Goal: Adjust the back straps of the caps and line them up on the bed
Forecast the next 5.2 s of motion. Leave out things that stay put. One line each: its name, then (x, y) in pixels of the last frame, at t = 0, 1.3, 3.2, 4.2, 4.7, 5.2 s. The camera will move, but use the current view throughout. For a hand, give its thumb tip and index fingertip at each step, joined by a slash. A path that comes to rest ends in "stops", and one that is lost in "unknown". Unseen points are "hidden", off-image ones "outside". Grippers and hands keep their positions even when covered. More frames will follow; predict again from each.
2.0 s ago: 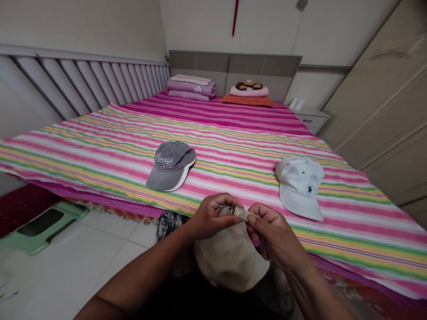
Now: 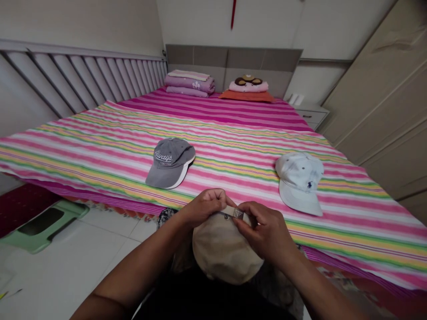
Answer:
beige baseball cap: (225, 248) (233, 242) hidden (243, 224) (253, 223) (243, 215)
right hand: (237, 218)/(236, 214) (253, 201)/(256, 213) unknown

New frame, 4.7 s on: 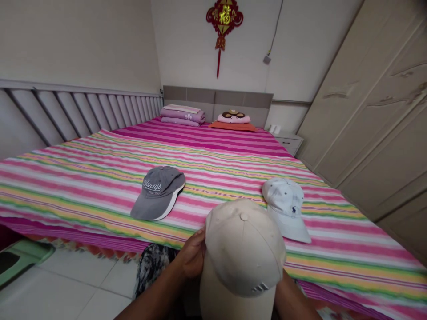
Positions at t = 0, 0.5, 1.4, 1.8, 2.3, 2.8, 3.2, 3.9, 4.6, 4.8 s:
beige baseball cap: (242, 258) (235, 245) (245, 190) (249, 193) (250, 196) (250, 200) (244, 201) stops
left hand: (214, 230)/(218, 224) (211, 224)/(217, 218) (230, 190)/(231, 185) (234, 192)/(234, 186) (235, 197)/(232, 189) (234, 197)/(233, 196) (231, 209)/(233, 200) (151, 223)/(151, 223) (142, 213)/(142, 208) (136, 213)/(136, 218)

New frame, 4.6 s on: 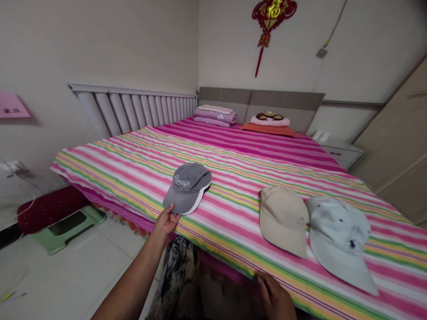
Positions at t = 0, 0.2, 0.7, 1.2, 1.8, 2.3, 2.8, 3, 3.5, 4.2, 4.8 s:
gray "Always" baseball cap: (187, 187) (187, 187) (186, 183) (202, 168) (254, 279) (244, 276) (247, 269) (247, 277) (245, 293) (246, 312) (247, 314)
left hand: (175, 205)/(176, 200) (171, 204)/(170, 209) (168, 199)/(165, 200) (194, 201)/(192, 190) (211, 237)/(228, 242) (199, 219)/(214, 223) unknown
right hand: (260, 279)/(254, 273) (258, 279)/(252, 273) (257, 279)/(251, 273) (243, 275)/(239, 278) (296, 250)/(265, 246) (293, 249)/(277, 246) (297, 267)/(287, 258) (296, 272)/(284, 262) (297, 291)/(290, 279) (304, 277)/(292, 279) (269, 254)/(269, 264)

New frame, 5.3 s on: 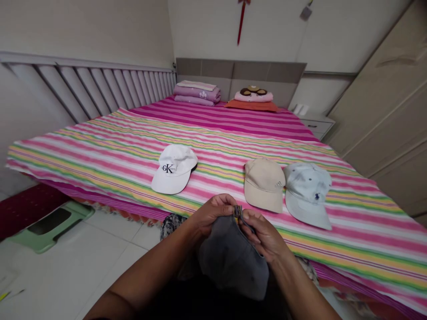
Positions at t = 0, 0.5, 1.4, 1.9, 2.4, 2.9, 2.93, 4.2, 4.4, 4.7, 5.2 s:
left hand: (234, 209)/(234, 206) (232, 209)/(233, 206) (230, 205)/(231, 210) (233, 211)/(231, 214) (228, 213)/(225, 214) (229, 211)/(226, 211) (229, 211)/(228, 210) (235, 220)/(232, 218) (236, 223)/(232, 221) stops
right hand: (241, 214)/(244, 223) (241, 211)/(243, 222) (238, 213)/(239, 207) (233, 220)/(234, 215) (235, 223)/(233, 218) (236, 214)/(239, 216) (237, 213)/(240, 215) (249, 201)/(246, 211) (247, 201)/(245, 215) (247, 201)/(249, 214) (242, 214)/(243, 213)

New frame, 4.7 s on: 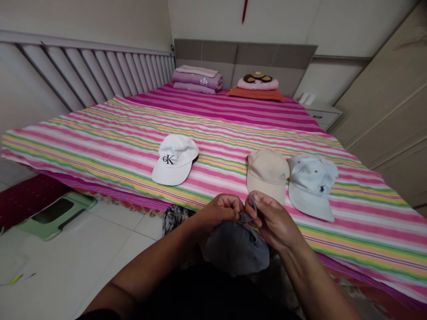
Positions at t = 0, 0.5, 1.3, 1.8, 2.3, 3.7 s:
left hand: (243, 218)/(236, 214) (243, 215)/(239, 215) (246, 217)/(241, 216) (247, 222)/(242, 222) (239, 211)/(236, 211) (245, 208)/(241, 209)
right hand: (253, 193)/(254, 207) (248, 207)/(248, 205) (248, 213)/(248, 215) (249, 216)/(252, 212) (242, 217)/(239, 203) (237, 226)/(234, 223)

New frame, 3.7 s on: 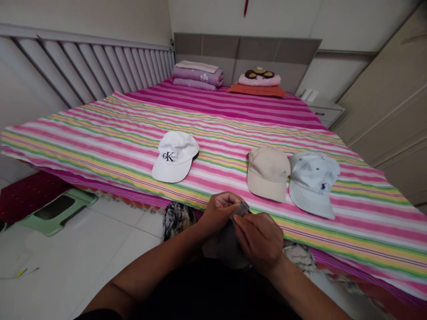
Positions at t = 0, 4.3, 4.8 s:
gray "Always" baseball cap: (230, 242) hidden (215, 186)

